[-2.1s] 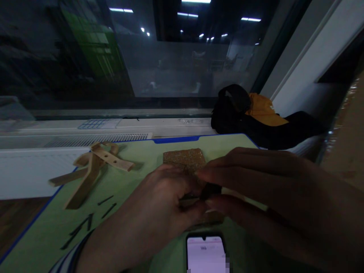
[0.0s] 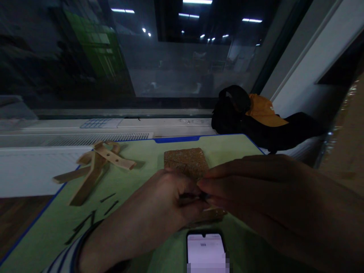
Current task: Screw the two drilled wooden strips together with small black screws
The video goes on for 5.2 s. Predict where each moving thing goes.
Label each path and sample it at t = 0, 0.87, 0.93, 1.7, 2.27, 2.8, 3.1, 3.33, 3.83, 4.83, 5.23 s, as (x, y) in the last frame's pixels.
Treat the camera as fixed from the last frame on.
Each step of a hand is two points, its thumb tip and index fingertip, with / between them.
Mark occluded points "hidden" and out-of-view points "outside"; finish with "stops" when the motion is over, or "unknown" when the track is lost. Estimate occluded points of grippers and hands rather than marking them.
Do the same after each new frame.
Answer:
left hand: (214, 204)/(212, 212) (214, 205)/(212, 210) (214, 204)/(213, 211) (211, 204)/(204, 210) (209, 207)/(212, 219) (208, 207)/(204, 213) (205, 207)/(208, 216) (203, 207)/(207, 219) (208, 205)/(205, 214) (207, 204)/(208, 213) (209, 203)/(199, 203)
right hand: (228, 202)/(205, 197) (242, 207)/(234, 226) (244, 203)/(240, 230) (240, 210)/(208, 190) (224, 201)/(206, 197) (230, 202)/(208, 207) (226, 201)/(225, 220) (228, 199)/(231, 220) unknown

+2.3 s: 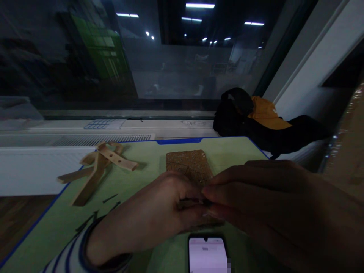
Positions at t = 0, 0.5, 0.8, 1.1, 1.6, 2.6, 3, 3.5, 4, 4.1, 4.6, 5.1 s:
black screwdriver: (206, 202) hidden hidden hidden hidden (202, 201) (201, 196) (204, 200) (206, 198) (204, 196) (203, 199) (202, 199)
curved drilled wooden strip: hidden hidden hidden (199, 208) (201, 212) (200, 212) (203, 211) stops
left hand: (211, 210)/(214, 222) (210, 210)/(206, 216) (207, 210)/(210, 220) (206, 210)/(209, 223) (210, 208)/(207, 217) (210, 207)/(210, 216) (211, 206)/(201, 206) (209, 207)/(214, 211) (208, 205)/(200, 206) (210, 205)/(202, 207) (210, 207)/(207, 211) (209, 205)/(200, 210)
right hand: (227, 205)/(208, 200) (233, 206)/(211, 211) (229, 205)/(228, 224) (231, 203)/(234, 224) unknown

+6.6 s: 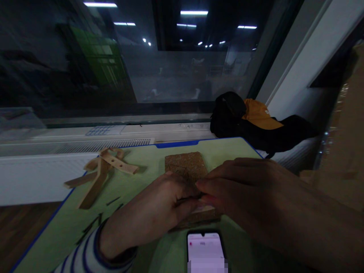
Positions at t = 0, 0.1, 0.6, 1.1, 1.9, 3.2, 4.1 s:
black screwdriver: hidden hidden hidden (203, 197) hidden (271, 241) (271, 241)
curved drilled wooden strip: (200, 209) (200, 208) (200, 208) (203, 208) (195, 202) (199, 202) (189, 198)
brown plastic-wrapped board: (188, 177) (188, 177) (188, 177) (188, 177) (188, 177) (188, 177) (184, 192)
left hand: (208, 202)/(207, 209) (208, 202)/(208, 210) (208, 203)/(205, 212) (206, 205)/(207, 209) (171, 215)/(163, 183) (171, 211)/(167, 190) (169, 200)/(163, 179)
right hand: (218, 200)/(214, 208) (217, 200)/(213, 207) (216, 203)/(206, 203) (209, 198)/(209, 202) unknown

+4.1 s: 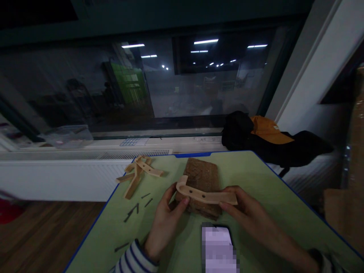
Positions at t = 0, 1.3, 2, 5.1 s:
curved drilled wooden strip: (204, 196) (176, 190) (182, 184) (183, 183)
brown plastic-wrapped board: (200, 187) (198, 181) (204, 192) (208, 197)
left hand: (188, 196)/(183, 181) (174, 177)/(170, 170) (177, 185)/(180, 178) (180, 237)/(183, 186)
right hand: (224, 202)/(219, 196) (223, 190)/(217, 173) (227, 206)/(225, 184) unknown

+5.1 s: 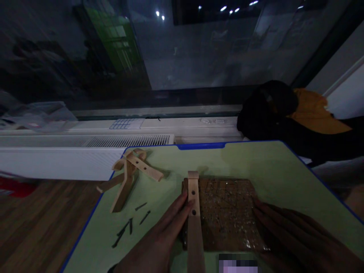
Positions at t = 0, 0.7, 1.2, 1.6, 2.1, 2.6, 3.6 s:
curved drilled wooden strip: (195, 216) (193, 252) outside stops
brown plastic-wrapped board: (225, 213) (222, 212) (223, 223) stops
curved drilled wooden strip: (144, 168) (144, 168) (144, 168) (144, 168) (145, 168) (131, 186) outside
left hand: outside/(192, 201) outside/(190, 213) (130, 204)/(128, 191) (140, 192)/(137, 182) (146, 188)/(145, 180) (123, 193)/(139, 185) outside/(217, 268)

